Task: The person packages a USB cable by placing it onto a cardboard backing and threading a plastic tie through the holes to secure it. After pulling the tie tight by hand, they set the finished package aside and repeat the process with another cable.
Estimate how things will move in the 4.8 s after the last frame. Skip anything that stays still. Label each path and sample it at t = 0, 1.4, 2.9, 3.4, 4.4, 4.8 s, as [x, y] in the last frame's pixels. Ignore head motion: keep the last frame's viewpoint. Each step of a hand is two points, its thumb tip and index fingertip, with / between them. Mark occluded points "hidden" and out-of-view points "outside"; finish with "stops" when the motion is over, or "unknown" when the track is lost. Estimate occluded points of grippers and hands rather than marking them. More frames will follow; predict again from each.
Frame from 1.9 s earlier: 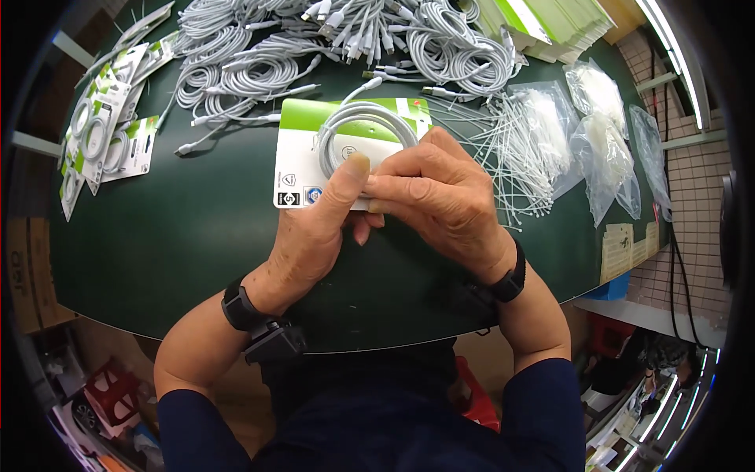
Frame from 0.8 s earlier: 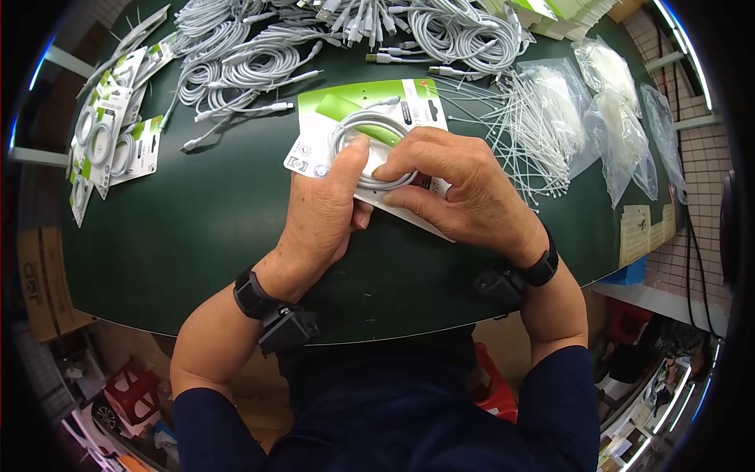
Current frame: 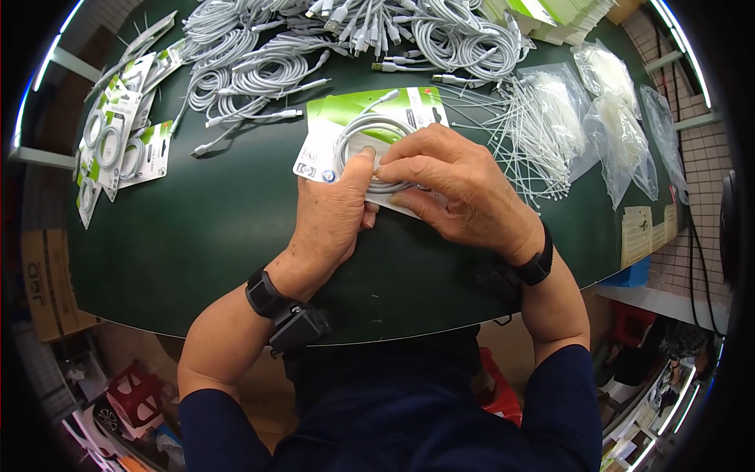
green and white backing card: [375, 159] [342, 123] [477, 337] [469, 337] [463, 344] [457, 340]
coiled white USB cable: [375, 152] [312, 115] [559, 372] [558, 369] [557, 359] [549, 353]
white plastic zip tie: hidden hidden [546, 229] [508, 275] [471, 286] [456, 281]
left hand: [368, 153]/[369, 138] [304, 116]/[304, 99] [435, 326]/[468, 316] [440, 327]/[468, 317] [437, 322]/[468, 309] [435, 316]/[463, 301]
right hand: [403, 198]/[385, 176] [468, 116]/[471, 107] [493, 267]/[497, 235] [479, 293]/[479, 270] [467, 292]/[467, 281] [455, 298]/[456, 285]

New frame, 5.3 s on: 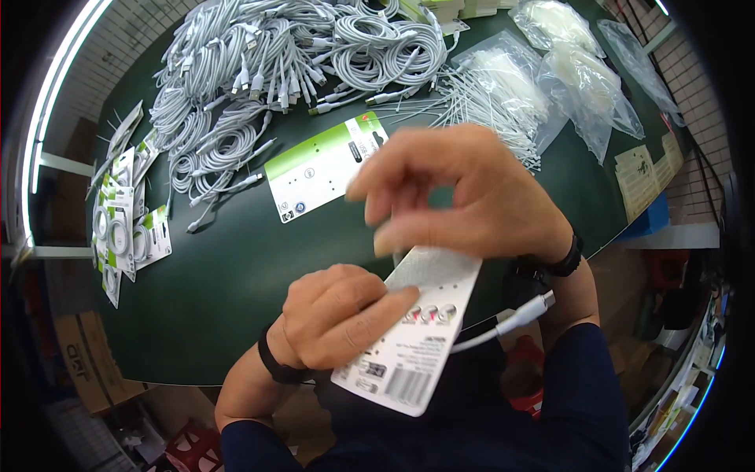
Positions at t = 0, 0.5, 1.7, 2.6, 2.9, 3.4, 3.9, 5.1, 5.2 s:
green and white backing card: [413, 324] [313, 166] [302, 174] [311, 175] [314, 174] [326, 181] [328, 179] [318, 179] [318, 179]
coiled white USB cable: [507, 324] [297, 171] [306, 180] [309, 181] [312, 182] [326, 182] [331, 180] [327, 187] [327, 187]
white plastic zip tie: [395, 260] [318, 233] [340, 261] [343, 275] [346, 274] [337, 168] [323, 188] [343, 245] [343, 246]
left hand: [396, 313]/[413, 293] [283, 174]/[279, 158] [292, 188]/[280, 173] [289, 185]/[283, 168] [298, 188]/[288, 173] [321, 187]/[322, 176] [324, 190]/[327, 178] [312, 189]/[318, 182] [311, 188]/[320, 182]
right hand: [391, 272]/[377, 248] [348, 243]/[327, 245] [347, 247]/[326, 242] [343, 260]/[327, 262] [340, 260]/[327, 263] [344, 191]/[338, 183] [359, 198]/[325, 192] [359, 231]/[341, 236] [359, 231]/[344, 234]

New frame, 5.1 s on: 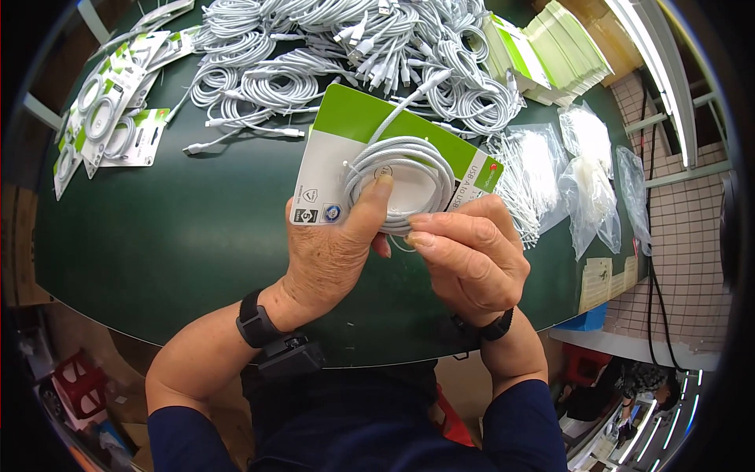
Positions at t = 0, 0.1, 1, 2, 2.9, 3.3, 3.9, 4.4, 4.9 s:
green and white backing card: [395, 171] [395, 172] [399, 186] [413, 214] [419, 211] [431, 203] [429, 207] [408, 170] [419, 160]
coiled white USB cable: [400, 183] [400, 183] [393, 189] [395, 222] [407, 205] [421, 193] [416, 201] [384, 160] [386, 161]
white plastic zip tie: [401, 245] [401, 246] hidden [383, 256] hidden hidden hidden hidden hidden
left hand: [391, 178]/[387, 173] [389, 177]/[388, 174] [382, 195]/[385, 190] [382, 207]/[393, 206] [401, 205]/[392, 178] [409, 221]/[406, 188] [403, 225]/[409, 205] [372, 174]/[384, 163] [372, 177]/[376, 151]
right hand: [414, 237]/[416, 237] [414, 237]/[419, 236] [401, 239]/[398, 231] [439, 220]/[405, 193] [427, 214]/[388, 186] [410, 241]/[393, 197] [429, 200]/[431, 178] [485, 148]/[473, 147] [468, 174]/[466, 162]

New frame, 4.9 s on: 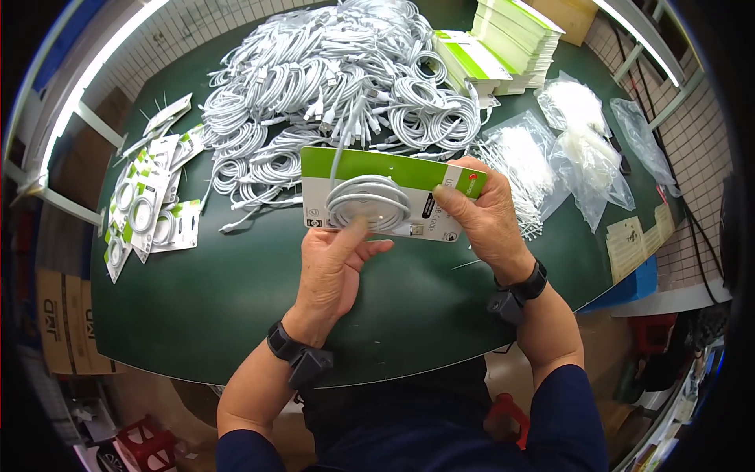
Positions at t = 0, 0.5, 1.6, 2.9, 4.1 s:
green and white backing card: [392, 195] [392, 214] [383, 304] [386, 331] [387, 328]
coiled white USB cable: [368, 203] [369, 230] [389, 347] [395, 383] [392, 376]
white plastic zip tie: hidden hidden [384, 263] [384, 292] [379, 294]
left hand: [358, 219]/[360, 197] [355, 228]/[337, 175] [361, 316]/[365, 308] [367, 337]/[375, 321] [367, 336]/[372, 323]
right hand: [432, 192]/[431, 182] [417, 204]/[422, 192] [395, 279]/[398, 273] [383, 302]/[387, 296] [384, 281]/[384, 281]

